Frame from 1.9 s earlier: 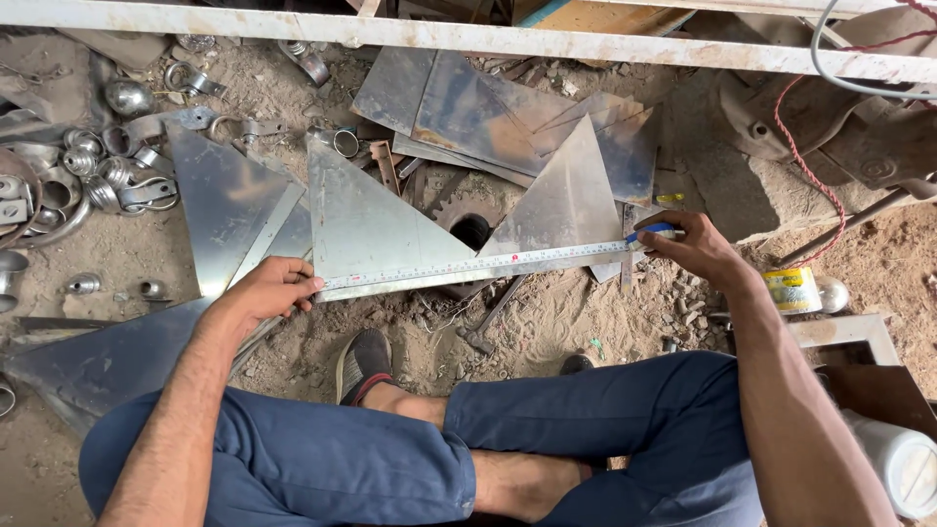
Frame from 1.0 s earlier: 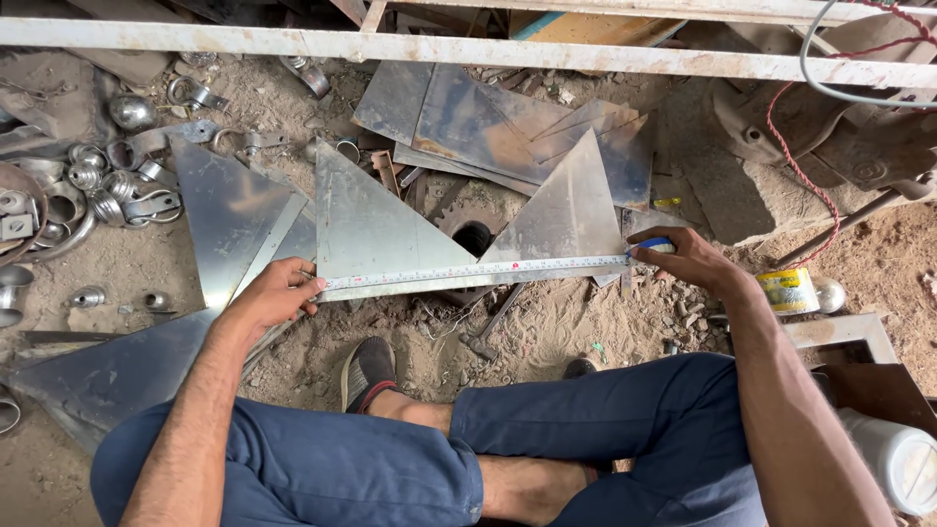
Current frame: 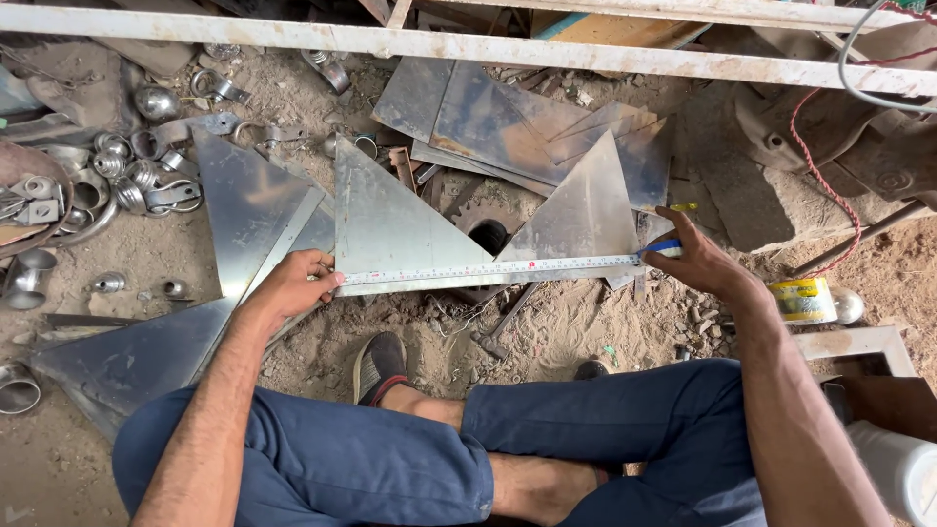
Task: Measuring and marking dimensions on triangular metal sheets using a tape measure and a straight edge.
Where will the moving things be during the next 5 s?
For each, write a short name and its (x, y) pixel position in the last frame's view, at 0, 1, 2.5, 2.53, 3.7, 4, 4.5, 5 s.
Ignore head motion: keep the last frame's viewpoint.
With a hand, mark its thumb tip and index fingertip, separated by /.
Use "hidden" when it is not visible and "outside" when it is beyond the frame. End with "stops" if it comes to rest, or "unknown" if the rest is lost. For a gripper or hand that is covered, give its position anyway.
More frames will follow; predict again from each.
blue and white tape measure: (665, 247) (656, 235) (558, 264) (559, 263) (580, 332) (577, 325) stops
left hand: (340, 281)/(337, 273) (347, 280)/(343, 282) (359, 261)/(350, 252) (359, 261)/(348, 251) (353, 252)/(340, 237) (336, 244)/(303, 217) stops
right hand: (645, 260)/(663, 211) (632, 249)/(650, 216) (575, 281)/(562, 248) (576, 280)/(564, 246) (583, 339)/(590, 323) (571, 327)/(565, 296) (561, 305)/(546, 281) (579, 290)/(560, 271)

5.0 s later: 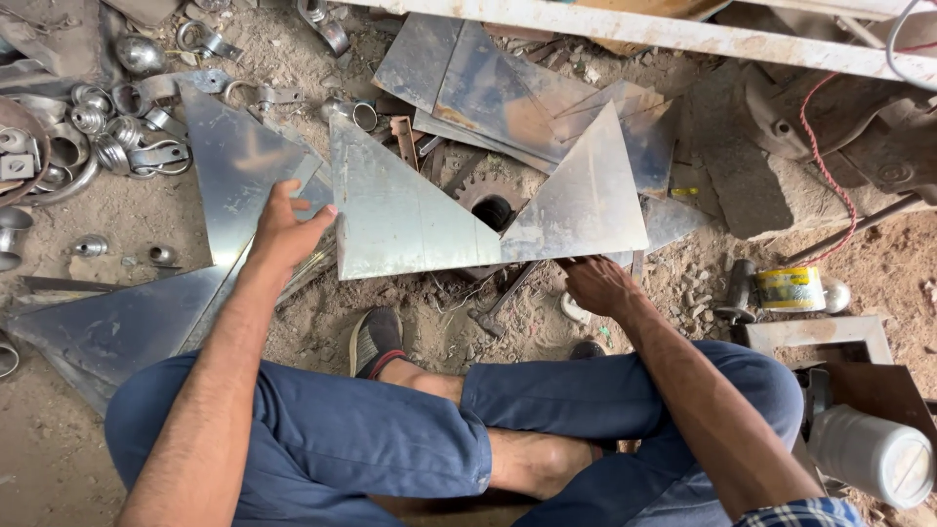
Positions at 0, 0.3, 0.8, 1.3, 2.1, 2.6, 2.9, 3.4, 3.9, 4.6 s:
V-notched metal sheet with two triangular points: (493, 246) (496, 246) (494, 250) (493, 247) (489, 249) (484, 239) (483, 239) (478, 235) (483, 235) (473, 267)
short steel ruler: (638, 263) (638, 263) (639, 262) (639, 261) (628, 265) (616, 262) (624, 254) (627, 244) (660, 235) (663, 204)
left hand: (332, 214)/(296, 185) (330, 209)/(300, 203) (333, 210)/(311, 199) (344, 215)/(339, 209) (344, 200)/(347, 184) (329, 183)/(334, 167) (332, 190)/(332, 174) (342, 185)/(330, 184) (338, 179)/(330, 193) (322, 177)/(321, 187)
right hand: (577, 273)/(558, 253) (625, 284)/(626, 270) (626, 276)/(637, 281) (634, 260)/(656, 258) (619, 275)/(624, 262) (613, 273)/(610, 270) (622, 271)/(622, 251) (624, 268)/(626, 267) (639, 245)/(636, 245) (624, 224)/(619, 222)

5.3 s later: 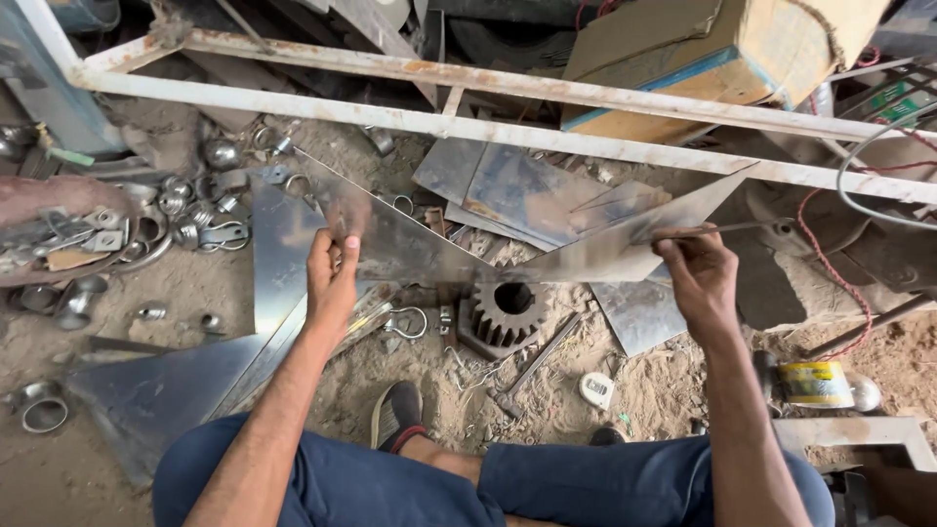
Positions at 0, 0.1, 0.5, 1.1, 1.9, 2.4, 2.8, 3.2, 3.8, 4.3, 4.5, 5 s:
short steel ruler: (714, 230) (710, 237) (660, 312) (586, 248) (547, 273) (547, 279) (522, 288) (631, 228) (613, 239) (579, 284) (628, 223) (593, 234)
left hand: (357, 237)/(354, 243) (361, 240)/(356, 241) (368, 247)/(360, 243) (369, 250)/(362, 245) stops
right hand: (659, 247)/(659, 237) (657, 251)/(657, 242) (642, 313)/(630, 308) (590, 294)/(600, 258) (555, 307)/(556, 277) (554, 308)/(556, 276) (534, 311)/(536, 290) (625, 270)/(628, 249) (619, 276)/(619, 274) (582, 308)/(587, 303) (631, 273)/(638, 275) (601, 289)/(602, 290)

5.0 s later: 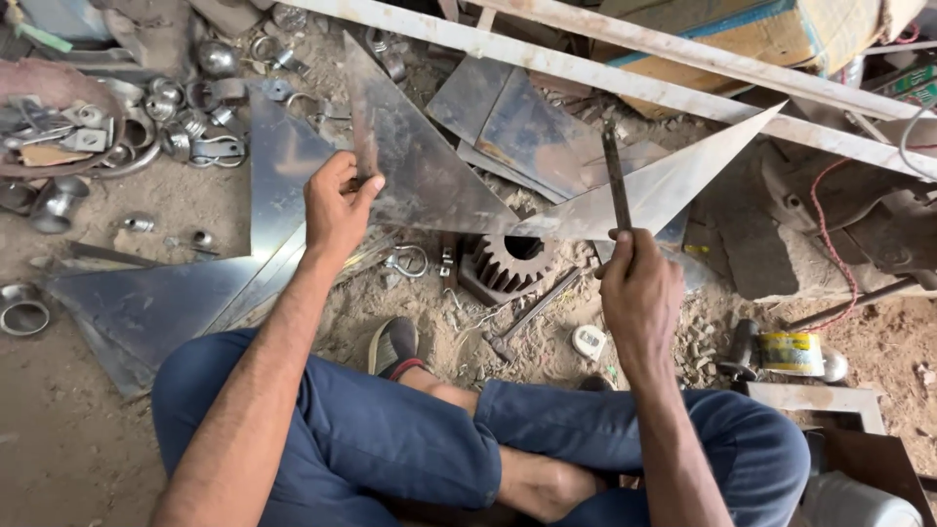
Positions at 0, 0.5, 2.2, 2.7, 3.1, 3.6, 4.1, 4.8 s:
V-notched metal sheet with two triangular points: (518, 228) (517, 226) (524, 219) (541, 226) (554, 231) (570, 238) (544, 222) (539, 224)
short steel ruler: (616, 181) (561, 224) (581, 237) (563, 257) (560, 261) (560, 284) (545, 272) (546, 267)
right hand: (618, 239)/(616, 241) (582, 259)/(572, 258) (584, 283)/(578, 282) (579, 310)/(586, 278) (557, 301)/(561, 276) (565, 316)/(575, 289) (554, 309)/(566, 303) (551, 293)/(568, 284)

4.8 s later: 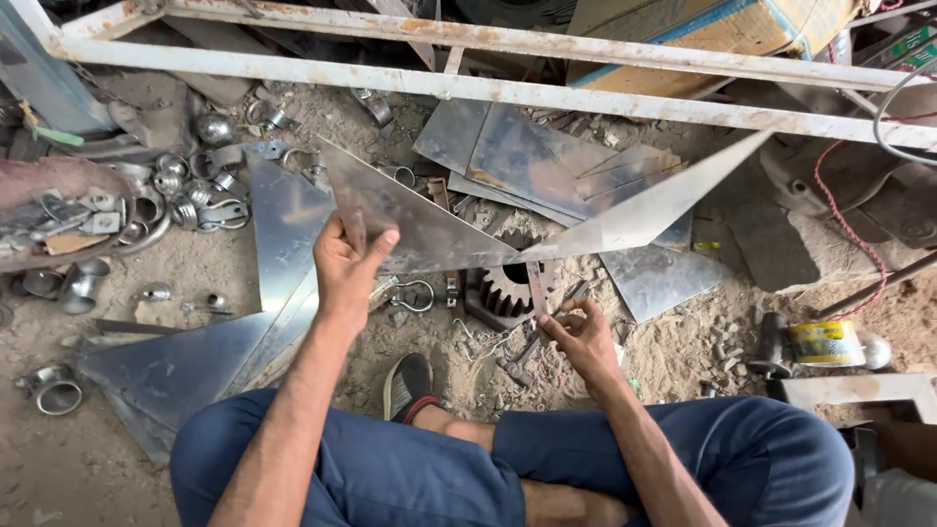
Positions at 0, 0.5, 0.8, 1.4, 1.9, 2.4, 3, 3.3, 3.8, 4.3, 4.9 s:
right hand: (545, 320)/(563, 308) (604, 238)/(615, 218) (594, 223)/(601, 208) (602, 209)/(610, 202) (599, 212)/(606, 205) (608, 221)/(610, 219) (618, 212)/(616, 198) (619, 214)/(608, 187) (615, 212)/(601, 178) (590, 193)/(599, 179) (596, 200)/(592, 209)

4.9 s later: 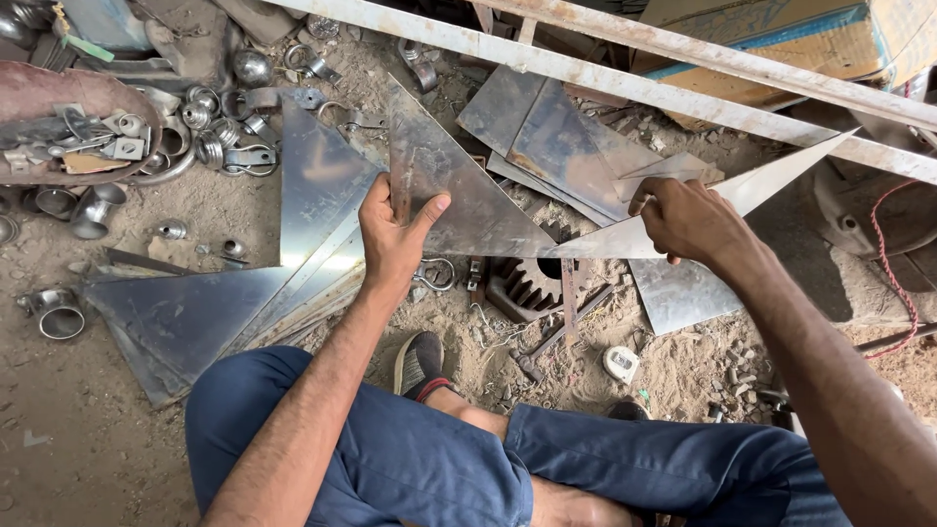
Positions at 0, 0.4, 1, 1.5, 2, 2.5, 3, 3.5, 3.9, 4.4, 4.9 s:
short steel ruler: (570, 299) (570, 299) (570, 299) (570, 299) (570, 299) (570, 299) (570, 299) (570, 299) (570, 299) (571, 299) (592, 281)
right hand: (652, 200)/(642, 209) (644, 208)/(657, 221) (641, 224)/(650, 232) (644, 233)/(642, 234) (614, 265)/(614, 257) (589, 235)/(595, 243) (596, 242)/(600, 244) (585, 249)/(589, 250) (615, 274)/(617, 267) (569, 324)/(591, 297) (599, 322)/(610, 292)

